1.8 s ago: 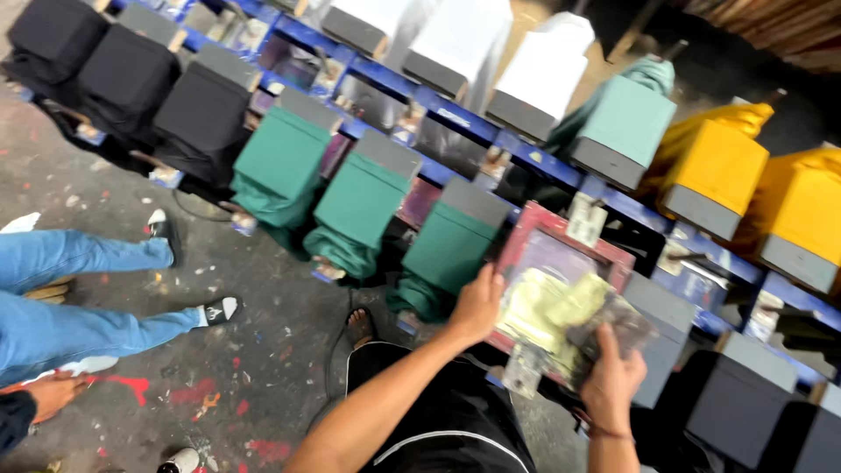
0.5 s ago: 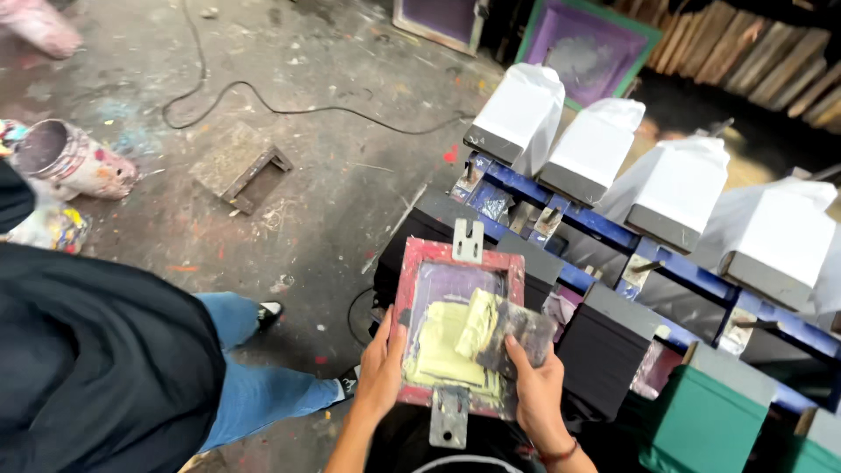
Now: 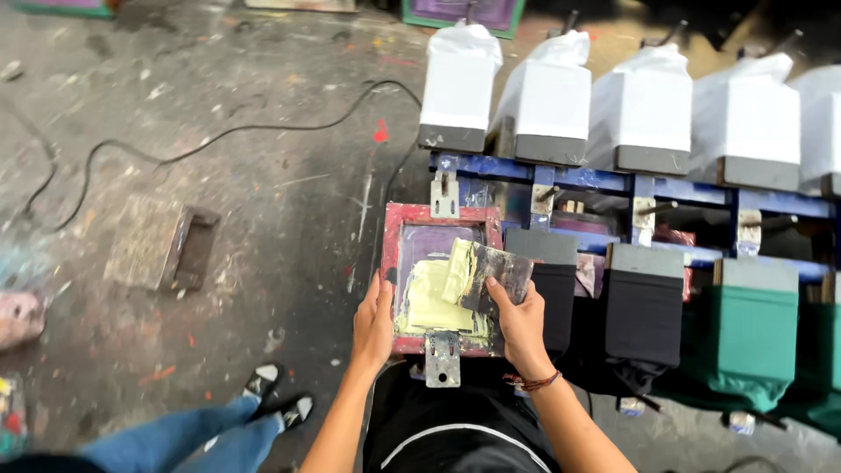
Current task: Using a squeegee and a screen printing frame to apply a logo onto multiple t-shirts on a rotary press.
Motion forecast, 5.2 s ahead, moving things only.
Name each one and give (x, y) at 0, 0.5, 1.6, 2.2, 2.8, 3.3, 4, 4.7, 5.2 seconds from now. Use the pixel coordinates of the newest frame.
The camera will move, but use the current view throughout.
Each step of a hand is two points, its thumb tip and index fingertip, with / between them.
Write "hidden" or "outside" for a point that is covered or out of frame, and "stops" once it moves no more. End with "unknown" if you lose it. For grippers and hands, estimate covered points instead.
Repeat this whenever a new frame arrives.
red screen printing frame: (443, 280) (430, 274) (424, 266) (421, 266) (419, 267) (420, 269) (424, 270) (472, 286) (543, 278)
ink-stained squeegee: (489, 277) (479, 287) (432, 240) (459, 282) (398, 304) (417, 307) (415, 320) (467, 346) (551, 321)
left hand: (387, 282)/(378, 272) (374, 284)/(370, 264) (381, 285)/(369, 264) (376, 287)/(367, 266) (367, 291)/(363, 273) (375, 297)/(364, 275) (398, 334)/(366, 274) (445, 347)/(399, 281) (537, 322)/(476, 278)
right hand: (486, 277)/(497, 282) (480, 294)/(492, 279) (450, 260)/(450, 255) (457, 303)/(476, 287) (419, 294)/(411, 296) (428, 318)/(422, 307) (428, 334)/(417, 320) (511, 357)/(541, 304) (581, 316)/(604, 279)

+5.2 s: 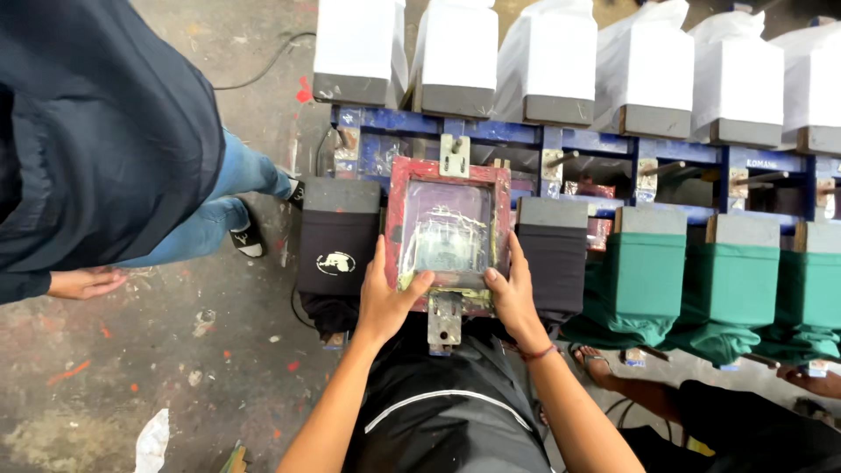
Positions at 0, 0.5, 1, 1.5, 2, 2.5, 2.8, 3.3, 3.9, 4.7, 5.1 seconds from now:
red screen printing frame: (447, 236) (448, 248) (448, 244) (448, 243) (449, 247) (449, 248) (449, 247) (449, 246) (535, 263) (575, 260) (573, 257)
ink-stained squeegee: (453, 280) (449, 297) (446, 274) (447, 295) (451, 299) (452, 299) (451, 298) (451, 299) (545, 317) (582, 311) (582, 307)
left hand: (434, 282)/(380, 241) (434, 307)/(380, 256) (433, 311)/(381, 253) (437, 310)/(381, 251) (439, 309)/(385, 253) (440, 309)/(384, 251) (439, 310)/(385, 252) (437, 310)/(384, 252) (530, 314)/(455, 257) (577, 320)/(504, 263) (572, 312)/(499, 261)
right hand: (484, 272)/(511, 233) (475, 311)/(516, 244) (466, 289)/(453, 283) (457, 324)/(503, 241) (480, 307)/(515, 247) (478, 309)/(514, 247) (477, 309)/(513, 245) (477, 310)/(513, 247) (588, 318)/(594, 267) (611, 323)/(627, 262) (584, 329)/(618, 259)

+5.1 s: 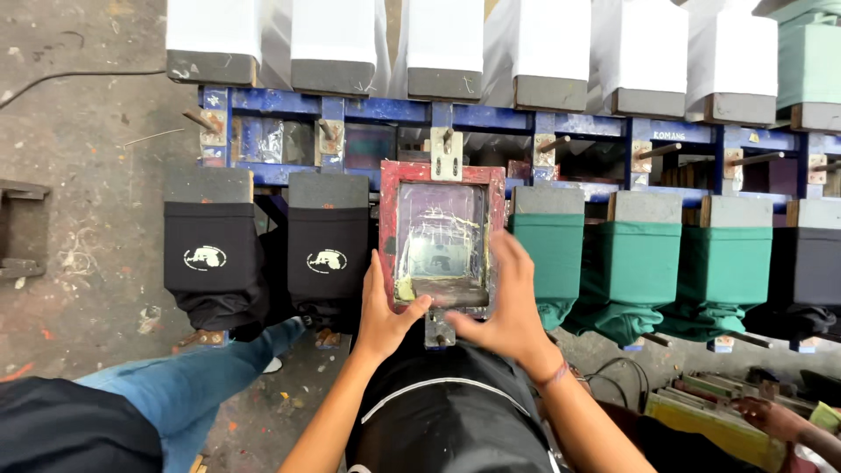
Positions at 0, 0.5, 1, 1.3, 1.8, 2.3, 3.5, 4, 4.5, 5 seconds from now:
red screen printing frame: (442, 238) (444, 237) (444, 241) (540, 260) (567, 238) (572, 246) (568, 244) (565, 241) (651, 257) (682, 252)
ink-stained squeegee: (445, 290) (443, 294) (446, 295) (550, 309) (573, 287) (565, 294) (577, 298) (567, 294) (655, 317) (691, 294)
left hand: (431, 296)/(372, 245) (433, 308)/(376, 246) (436, 309)/(377, 248) (533, 302)/(456, 252) (579, 289)/(499, 247) (571, 303)/(496, 252) (570, 309)/(495, 248) (565, 305)/(495, 246) (670, 325)/(569, 255) (743, 290)/(618, 251)
right hand: (447, 314)/(483, 239) (451, 301)/(444, 294) (474, 308)/(511, 241) (586, 299)/(595, 254) (608, 288)/(618, 237) (565, 317)/(572, 282) (600, 319)/(640, 251) (594, 306)/(619, 241) (703, 317)/(698, 255) (727, 283)/(717, 253)

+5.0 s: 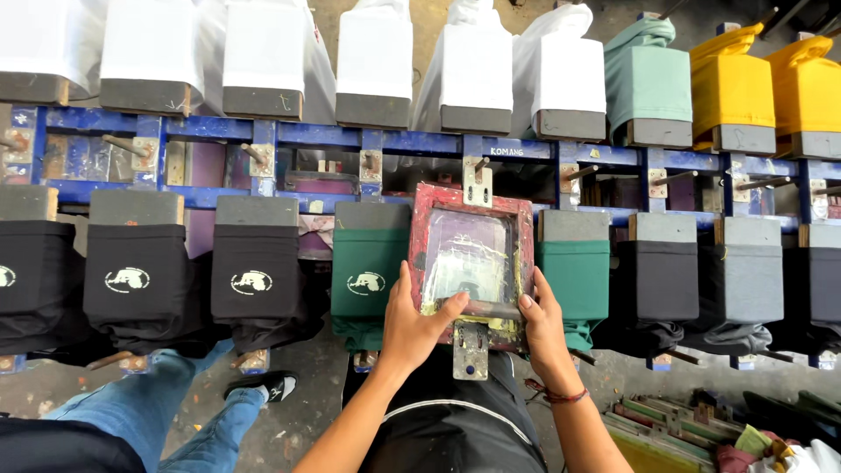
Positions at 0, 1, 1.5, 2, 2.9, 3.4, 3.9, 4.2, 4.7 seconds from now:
red screen printing frame: (470, 267) (484, 262) (486, 258) (484, 262) (598, 276) (609, 267) stops
ink-stained squeegee: (477, 310) (486, 313) (485, 277) (485, 318) (615, 319) (627, 317) (620, 311) (599, 294) (615, 315)
left hand: (472, 303)/(402, 266) (480, 322)/(418, 269) (473, 319)/(420, 272) (478, 328)/(417, 265) (608, 315)/(524, 274) (615, 329)/(540, 278) (605, 318)/(531, 270) (611, 317)/(535, 267) (616, 325)/(536, 265)
right hand: (524, 299)/(537, 269) (522, 315)/(543, 261) (506, 294)/(492, 289) (506, 318)/(490, 307) (647, 302)/(644, 270) (666, 319)/(658, 265) (650, 319)/(668, 257) (611, 293)/(602, 293) (630, 348)/(654, 268)

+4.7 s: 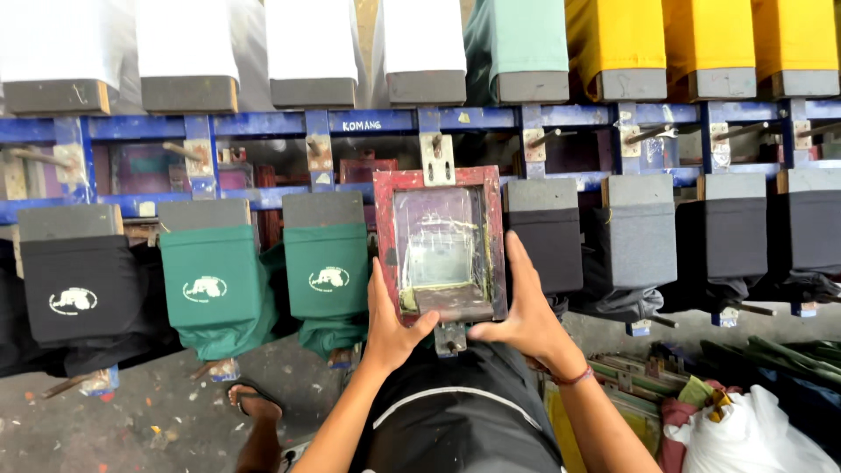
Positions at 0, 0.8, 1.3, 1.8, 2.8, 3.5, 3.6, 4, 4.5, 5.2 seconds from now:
red screen printing frame: (440, 246) (566, 229) (567, 238) (566, 230) (645, 243) (686, 229) (685, 229) (689, 226) (684, 229) (683, 232)
ink-stained squeegee: (448, 301) (575, 277) (579, 289) (556, 272) (656, 298) (696, 277) (695, 279) (669, 253) (709, 249) (666, 278)
left hand: (439, 313)/(372, 252) (574, 275)/(496, 239) (584, 302)/(499, 254) (579, 299)/(498, 250) (654, 299)/(563, 253) (708, 288)/(613, 244) (703, 286)/(610, 243) (706, 284)/(610, 239) (681, 277)/(607, 243) (645, 274)/(605, 243)
right hand: (460, 335)/(492, 244) (609, 259)/(612, 217) (621, 292)/(614, 231) (571, 274)/(570, 273) (715, 294)/(689, 247) (736, 283)/(725, 226) (738, 281)/(734, 224) (690, 259)/(681, 257) (720, 272)/(727, 260) (680, 273)/(678, 275)

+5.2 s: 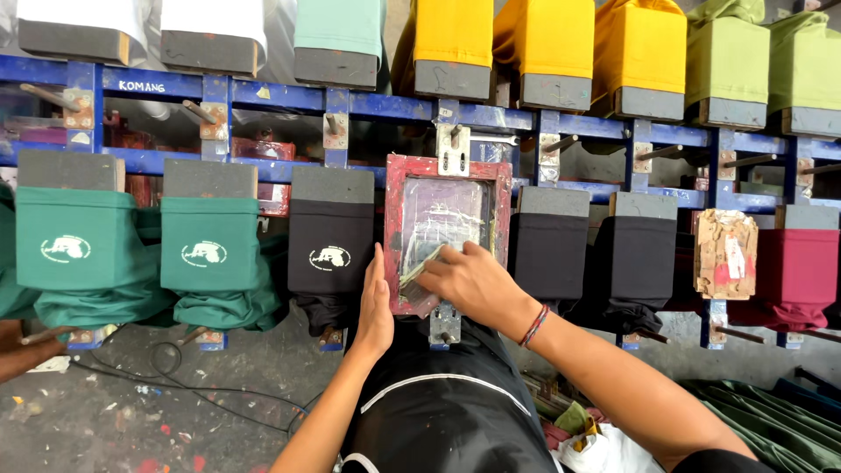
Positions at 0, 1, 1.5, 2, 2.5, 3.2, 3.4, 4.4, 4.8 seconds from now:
red screen printing frame: (447, 236) (446, 235) (447, 234) (547, 253) (578, 239) (573, 237) (573, 238) (681, 254) (683, 239)
ink-stained squeegee: (423, 285) (444, 284) (450, 290) (554, 304) (582, 289) (563, 257) (567, 288) (689, 290) (687, 284)
left hand: (382, 276)/(376, 241) (431, 303)/(375, 239) (438, 305)/(378, 239) (541, 302)/(468, 247) (581, 293)/(505, 243) (573, 305)/(500, 246) (571, 302)/(501, 245) (723, 291)/(618, 253) (704, 295)/(616, 251)
right hand: (437, 281)/(435, 283) (463, 291)/(442, 278) (483, 299)/(515, 238) (593, 296)/(599, 254) (625, 281)/(626, 233) (586, 271)/(576, 264) (588, 304)/(578, 283) (725, 285)/(712, 254) (723, 288)/(718, 244)

